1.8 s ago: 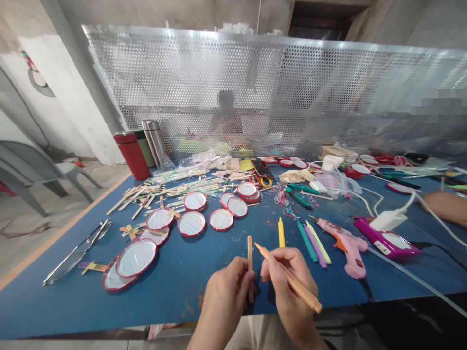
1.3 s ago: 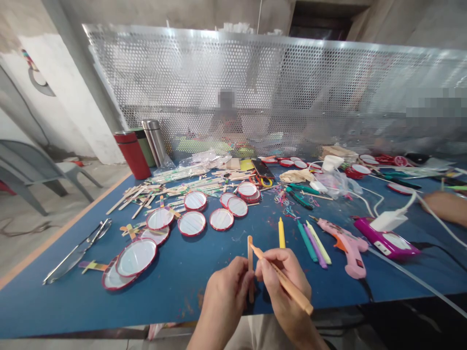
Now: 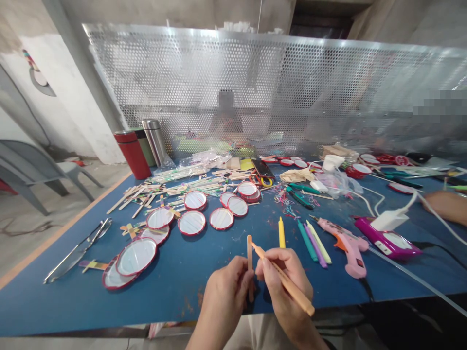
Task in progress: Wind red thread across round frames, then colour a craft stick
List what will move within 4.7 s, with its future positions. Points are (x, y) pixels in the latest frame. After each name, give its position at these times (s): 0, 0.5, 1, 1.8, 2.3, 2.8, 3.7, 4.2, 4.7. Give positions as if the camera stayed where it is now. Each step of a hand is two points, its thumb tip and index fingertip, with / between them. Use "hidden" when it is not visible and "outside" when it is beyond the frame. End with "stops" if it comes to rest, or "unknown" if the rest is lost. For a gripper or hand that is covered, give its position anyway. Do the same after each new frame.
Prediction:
orange marker: (284, 279) (284, 277) (285, 278) (286, 279) (284, 278) (287, 279) (290, 279) (286, 261) (289, 234)
left hand: (251, 270)/(253, 281) (250, 269)/(253, 282) (251, 270)/(253, 282) (251, 270)/(254, 281) (250, 270)/(253, 282) (251, 270)/(254, 282) (251, 269)/(254, 282) (252, 270)/(256, 278) (249, 265)/(252, 270)
right hand: (267, 260)/(265, 261) (267, 259)/(265, 260) (267, 260)/(265, 261) (268, 261)/(266, 262) (267, 259)/(265, 260) (268, 260)/(266, 261) (270, 259)/(269, 258) (278, 250)/(274, 242) (301, 227)/(289, 219)

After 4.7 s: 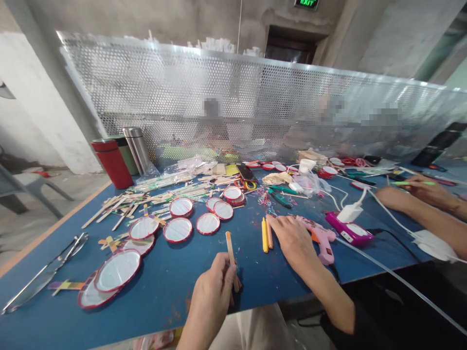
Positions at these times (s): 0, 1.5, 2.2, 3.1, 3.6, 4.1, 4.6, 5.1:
teal marker: hidden (266, 259) (263, 273) (262, 272) (263, 272) stops
left hand: (234, 265)/(237, 269) (235, 269)/(236, 281) stops
right hand: (280, 225)/(270, 218) (257, 255)/(257, 247) (248, 263)/(248, 258) (247, 260)/(248, 257) (249, 260)/(249, 257) (249, 258)/(250, 255) stops

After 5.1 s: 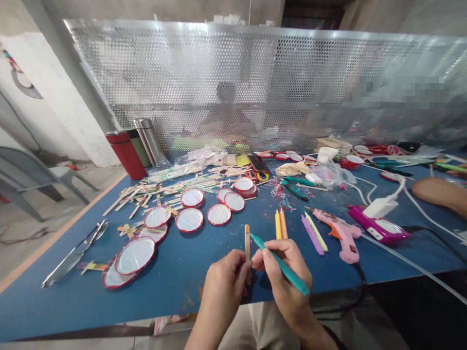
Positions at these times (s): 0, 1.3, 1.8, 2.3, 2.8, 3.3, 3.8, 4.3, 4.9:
wooden craft stick: (247, 253) (248, 253) (245, 247) (244, 232) stops
teal marker: (281, 264) (279, 266) (287, 268) (295, 264) (287, 250) (267, 246) stops
left hand: (247, 262)/(249, 274) (248, 263)/(249, 276) (247, 253)/(246, 263) (251, 237)/(249, 247) (252, 239)/(250, 248) (249, 241)/(249, 250) stops
right hand: (265, 252)/(267, 249) (263, 252)/(264, 250) (271, 252)/(272, 251) (284, 249)/(284, 248) (274, 238)/(272, 239) (256, 240)/(254, 234) stops

